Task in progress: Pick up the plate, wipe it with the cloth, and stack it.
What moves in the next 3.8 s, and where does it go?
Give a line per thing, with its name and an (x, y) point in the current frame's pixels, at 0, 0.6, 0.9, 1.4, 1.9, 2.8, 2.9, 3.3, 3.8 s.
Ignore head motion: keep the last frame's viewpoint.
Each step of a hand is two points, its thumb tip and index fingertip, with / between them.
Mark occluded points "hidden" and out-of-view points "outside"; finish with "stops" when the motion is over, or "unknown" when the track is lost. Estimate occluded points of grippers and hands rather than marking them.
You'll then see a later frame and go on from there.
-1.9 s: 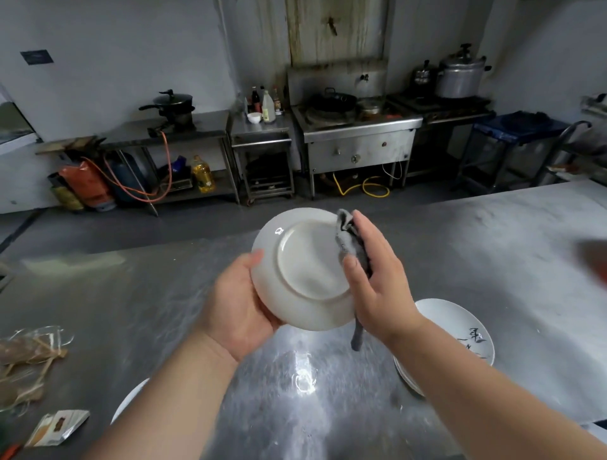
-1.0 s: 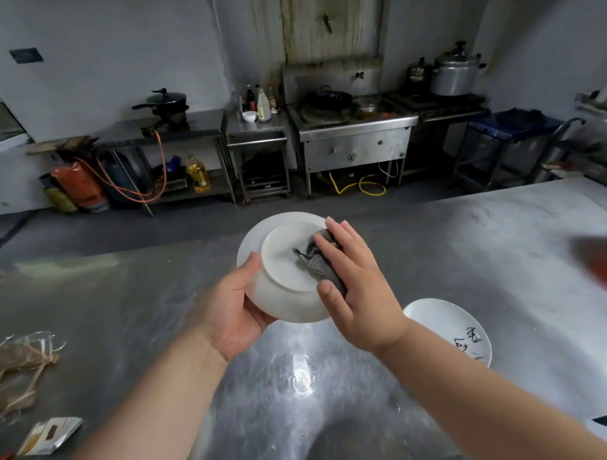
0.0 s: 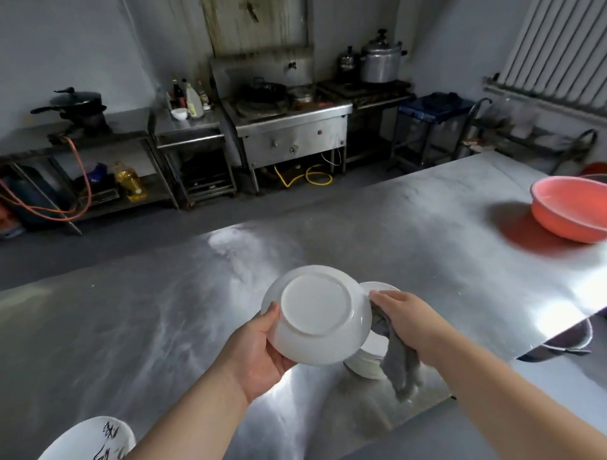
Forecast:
white plate with black calligraphy: (316, 314) (391, 301) (385, 317) (377, 318) stops
white plate with black calligraphy: (90, 444) (90, 444) (90, 444) (90, 444) (90, 444) outside outside (158, 420) (267, 400)
gray cloth: (396, 353) (455, 339) (440, 340) (431, 338) (355, 294) (130, 437) (131, 437) (172, 403) (290, 385)
left hand: (278, 304)/(296, 302) (344, 268)/(360, 278) (348, 305)/(357, 303) (346, 302)/(342, 294) (294, 311)/(286, 300) outside outside (60, 453)/outside (205, 408)/(195, 426)
right hand: (368, 295)/(373, 318) (440, 294)/(437, 303) (426, 314)/(422, 301) (413, 313)/(418, 302) (344, 296)/(350, 287) (117, 444)/(135, 439) (120, 443)/(136, 440) (163, 408)/(169, 409) (283, 385)/(287, 385)

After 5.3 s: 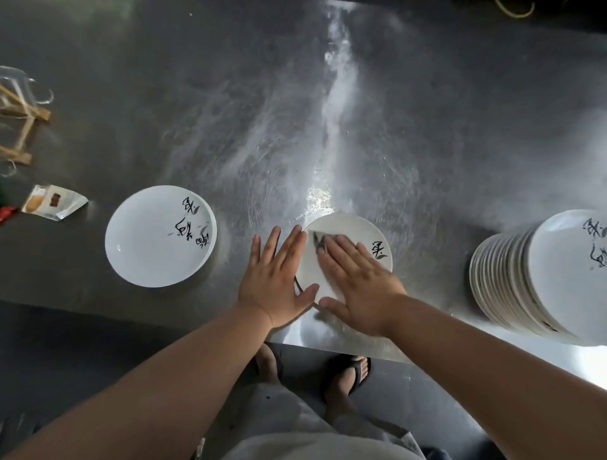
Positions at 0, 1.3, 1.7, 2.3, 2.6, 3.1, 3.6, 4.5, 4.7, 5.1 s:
white plate with black calligraphy: (343, 261) (342, 263) (341, 264) (343, 262) (342, 267) (335, 255) (333, 253) (329, 247) (333, 236) (331, 239)
gray cloth: (322, 243) (363, 260) (357, 232) (338, 208) (378, 252) (355, 257) (357, 247) (343, 266) (360, 243) (359, 247)
left hand: (317, 281)/(300, 231) (307, 282)/(299, 235) (308, 280)/(300, 232) (313, 278)/(303, 229) (311, 283)/(300, 238) (314, 287)/(311, 245) (307, 279)/(309, 257) (315, 289)/(313, 258) (314, 283)/(319, 258) (311, 281)/(311, 254)
right hand: (319, 297)/(324, 246) (347, 317)/(362, 265) (351, 281)/(359, 232) (326, 255)/(343, 209) (349, 299)/(379, 255) (333, 305)/(356, 259) (347, 284)/(362, 239) (340, 308)/(349, 265) (349, 255)/(363, 218) (349, 282)/(364, 242)

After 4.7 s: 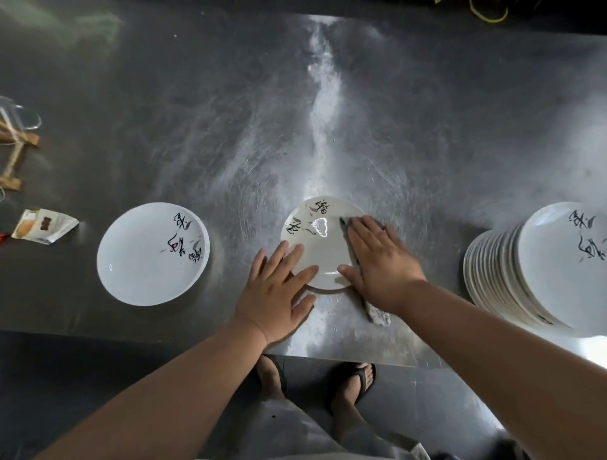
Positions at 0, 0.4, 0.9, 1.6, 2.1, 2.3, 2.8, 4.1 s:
white plate with black calligraphy: (326, 243) (324, 246) (325, 248) (322, 230) (362, 194) (378, 184) (358, 179) (452, 270)
gray cloth: (353, 248) (352, 252) (370, 301) (390, 273) (375, 187) (378, 149) (341, 226) (483, 182)
left hand: (310, 291)/(313, 265) (307, 289)/(305, 262) (309, 289)/(307, 260) (279, 211)/(273, 195) (325, 171)/(331, 133) (330, 160)/(338, 123) (305, 150)/(315, 111) (413, 217)/(446, 163)
right hand: (343, 261)/(355, 223) (345, 288)/(357, 247) (373, 279)/(365, 266) (393, 221)/(384, 234) (381, 206)/(379, 151) (386, 190)/(392, 104) (378, 250)/(346, 174) (512, 169)/(506, 74)

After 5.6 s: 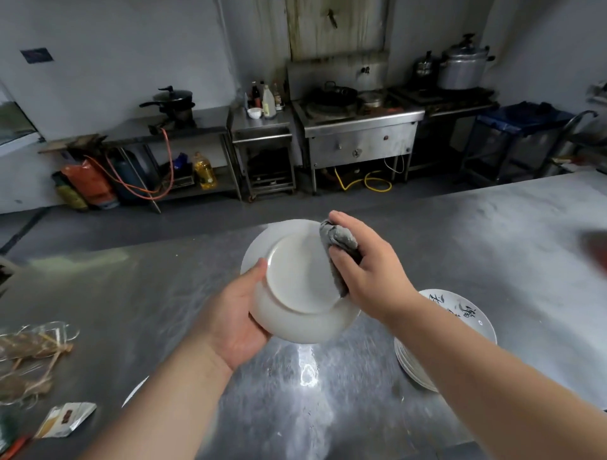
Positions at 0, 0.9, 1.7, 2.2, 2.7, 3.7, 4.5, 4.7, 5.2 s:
white plate with black calligraphy: (302, 281) (284, 272) (281, 276) (293, 268) (326, 288) (453, 312) (444, 327) (438, 326) (438, 326)
gray cloth: (340, 245) (322, 285) (318, 286) (291, 294) (403, 277) (527, 338) (491, 330) (455, 318) (250, 355)
left hand: (265, 261)/(292, 257) (253, 266)/(277, 259) (240, 253)/(282, 247) (261, 260)/(304, 264) (290, 277)/(306, 269) (416, 302)/(424, 293) (410, 311)/(403, 301) (395, 305)/(383, 290) (175, 384)/(166, 378)
right hand: (337, 248)/(335, 215) (319, 297)/(332, 248) (324, 288)/(327, 248) (290, 324)/(291, 279) (417, 260)/(407, 274) (506, 320)/(511, 315) (490, 331)/(490, 321) (453, 318)/(452, 301) (247, 357)/(250, 351)

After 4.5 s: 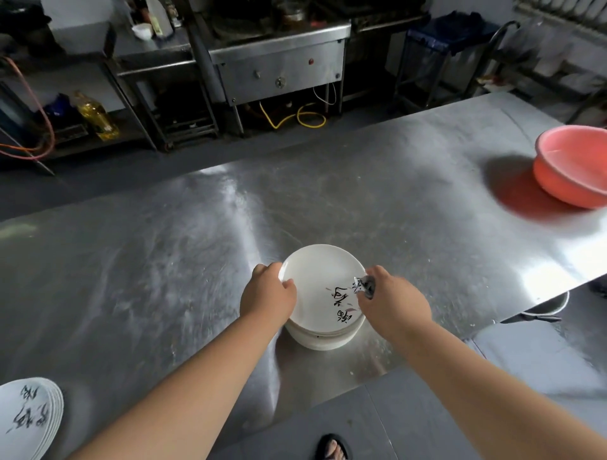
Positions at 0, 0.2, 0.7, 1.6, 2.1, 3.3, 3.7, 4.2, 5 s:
white plate with black calligraphy: (24, 419) (24, 419) (24, 419) (27, 427) (24, 389) (214, 367) (222, 364) (216, 360) (216, 360)
gray cloth: (366, 286) (326, 282) (82, 365) (39, 414) (45, 383) (204, 353) (197, 358) (199, 343) (205, 348)
left hand: (286, 277)/(282, 266) (262, 276)/(254, 258) outside outside outside (170, 392)/(158, 365) (184, 403)/(174, 365) (186, 394)/(165, 358) (191, 399)/(168, 359)
right hand: (363, 288)/(367, 277) (322, 282)/(325, 263) (75, 370)/(84, 359) (19, 433)/(48, 396) (25, 402)/(43, 366) (203, 347)/(212, 336) (207, 379)/(199, 352) (184, 385)/(180, 346) (196, 395)/(190, 354)

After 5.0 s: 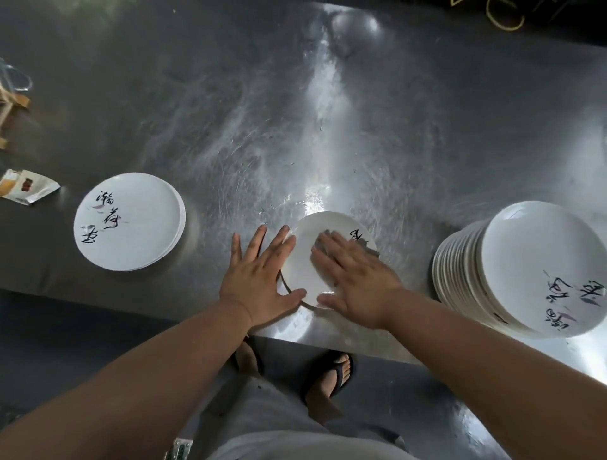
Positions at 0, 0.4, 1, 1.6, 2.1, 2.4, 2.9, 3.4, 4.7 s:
white plate with black calligraphy: (328, 260) (325, 255) (326, 258) (323, 261) (324, 260) (325, 249) (322, 257) (330, 260) (316, 256)
gray cloth: (340, 248) (339, 248) (347, 262) (348, 228) (354, 249) (358, 231) (352, 240) (354, 218) (343, 262)
left hand: (304, 288)/(290, 235) (302, 280)/(286, 230) (297, 280)/(285, 232) (296, 282)/(287, 234) (296, 281)/(286, 232) (299, 281)/(286, 247) (296, 281)/(282, 256) (295, 284)/(295, 252) (297, 285)/(288, 256)
right hand: (318, 291)/(318, 245) (323, 290)/(324, 245) (327, 309)/(334, 263) (331, 272)/(338, 228) (335, 296)/(344, 248) (342, 272)/(350, 230) (330, 282)/(344, 239) (337, 260)/(347, 219) (329, 309)/(337, 269)

